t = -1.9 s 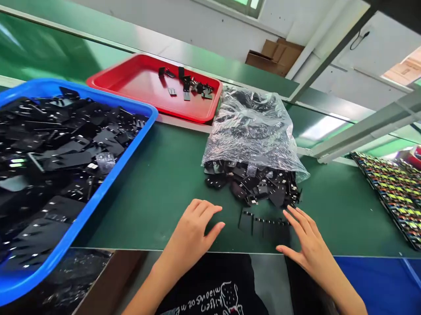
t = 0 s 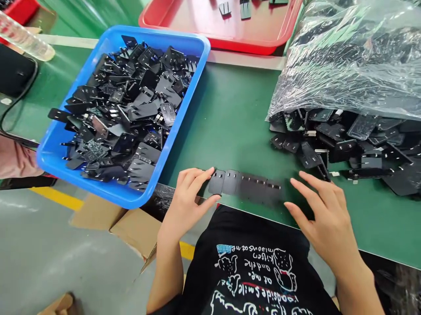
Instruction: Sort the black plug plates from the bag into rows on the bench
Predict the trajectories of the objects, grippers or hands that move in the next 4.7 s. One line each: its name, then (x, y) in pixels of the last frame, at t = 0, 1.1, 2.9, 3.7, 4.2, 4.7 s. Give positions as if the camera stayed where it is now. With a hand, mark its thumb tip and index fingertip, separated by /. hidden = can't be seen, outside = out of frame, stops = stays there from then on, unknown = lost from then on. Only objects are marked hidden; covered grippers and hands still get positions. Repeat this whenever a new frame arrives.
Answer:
row of black plug plates: (245, 187) (259, 191) (249, 188) (253, 180) (257, 179) (251, 184)
left hand: (215, 193)/(216, 171) (262, 26)/outside (234, 198)/(230, 169) (240, 196)/(231, 166) (244, 194)/(234, 165) (233, 198)/(232, 163)
right hand: (289, 200)/(293, 182) (325, 209)/(321, 203) unknown

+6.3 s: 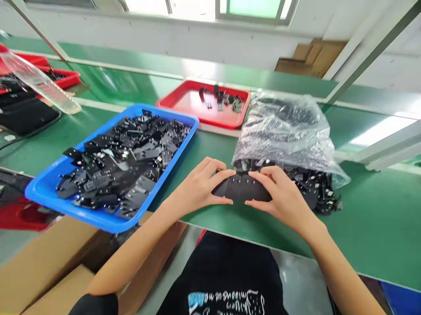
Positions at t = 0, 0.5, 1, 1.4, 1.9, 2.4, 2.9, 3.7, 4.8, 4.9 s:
row of black plug plates: (242, 188) (284, 118) (280, 127) (283, 129) (283, 130) (287, 129) (306, 130) (298, 127) hidden hidden
left hand: (233, 202)/(233, 175) (274, 131)/(282, 95) (271, 144)/(277, 108) (276, 146)/(280, 112) (275, 146)/(279, 115) (279, 146)/(284, 111) (241, 102)/(234, 71) (296, 150)/(318, 87) (166, 115)/(153, 104) (160, 112)/(149, 104)
right hand: (249, 198)/(250, 177) (290, 135)/(302, 101) (288, 143)/(298, 109) (289, 146)/(299, 114) (290, 147)/(298, 115) (293, 144)/(304, 110) (297, 140)/(307, 110) (291, 148)/(304, 113) (166, 129)/(164, 116) (163, 128)/(161, 117)

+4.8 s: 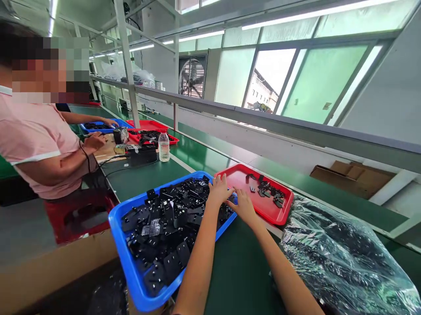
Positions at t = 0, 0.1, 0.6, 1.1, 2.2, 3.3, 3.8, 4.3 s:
set of three black plug plates: hidden hidden hidden hidden outside outside outside (232, 309)
left hand: (234, 191)/(227, 180) (231, 189)/(224, 179) (324, 273)/(322, 238) (312, 272)/(306, 277) (276, 301)/(271, 302) outside outside/(256, 309) outside/(237, 289)
right hand: (228, 201)/(230, 190) (227, 200)/(228, 191) outside/(360, 312) outside outside outside outside outside/(244, 304)

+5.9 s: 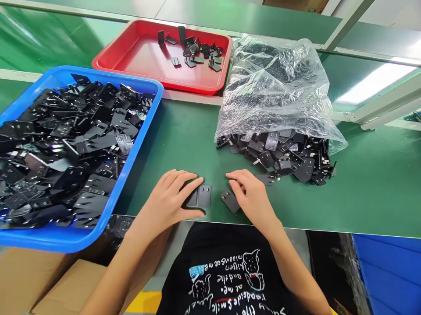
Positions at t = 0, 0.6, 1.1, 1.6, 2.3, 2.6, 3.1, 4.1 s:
set of three black plug plates: (199, 196) (191, 196) (192, 196) (170, 194) (170, 195) (170, 195) (178, 193) (182, 190)
black plug plate: (230, 201) (223, 195) (221, 200) (214, 201) (214, 201) (212, 202) hidden hidden
black plug plate: (264, 179) (264, 179) (264, 179) (260, 183) (248, 186) (226, 202) (226, 203) hidden
left hand: (202, 209)/(203, 182) (191, 205)/(189, 183) (192, 204)/(191, 183) (218, 217)/(213, 189) (223, 215)/(216, 189) (223, 215)/(216, 189) (235, 217)/(228, 189) (239, 216)/(232, 193)
right hand: (233, 182)/(225, 181) (225, 201)/(224, 189) (211, 203)/(226, 203) (259, 197)/(256, 185) (252, 192)/(249, 180) (232, 199)/(218, 195) (295, 182)/(292, 175) (274, 200)/(272, 186)

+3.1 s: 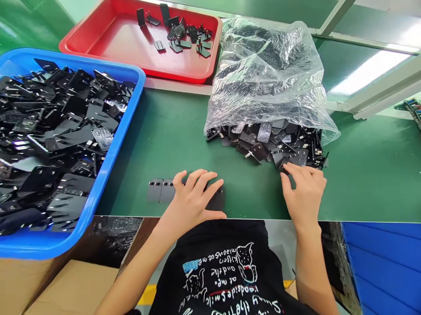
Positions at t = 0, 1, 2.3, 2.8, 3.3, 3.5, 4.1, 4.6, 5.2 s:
black plug plate: (217, 199) hidden hidden hidden (195, 192) stops
black plug plate: hidden (271, 198) (236, 197) (237, 196) hidden hidden hidden hidden hidden
black plug plate: hidden hidden (253, 189) (257, 193) (243, 194) (243, 193) hidden hidden hidden
black plug plate: hidden (268, 165) (268, 165) (268, 165) (268, 166) (257, 188) (251, 195) (253, 195) hidden
black plug plate: hidden (294, 162) (294, 162) (294, 162) (294, 162) (294, 162) (294, 162) (289, 174) (285, 183)
black plug plate: hidden hidden hidden hidden hidden hidden hidden (275, 181) (265, 192)
left hand: (227, 212)/(219, 184) (231, 212)/(224, 188) (224, 217)/(220, 187) (237, 206)/(234, 185) (246, 203)/(242, 181) (243, 201)/(242, 180) (253, 204)/(251, 181) (256, 202)/(247, 184) (268, 201)/(264, 179)
right hand: (287, 175)/(284, 168) (266, 194)/(264, 180) (267, 198)/(263, 199) (260, 189)/(254, 189) (270, 184)/(265, 169) (265, 206)/(258, 194) (289, 190)/(288, 178) (279, 202)/(273, 190) (290, 184)/(291, 190)

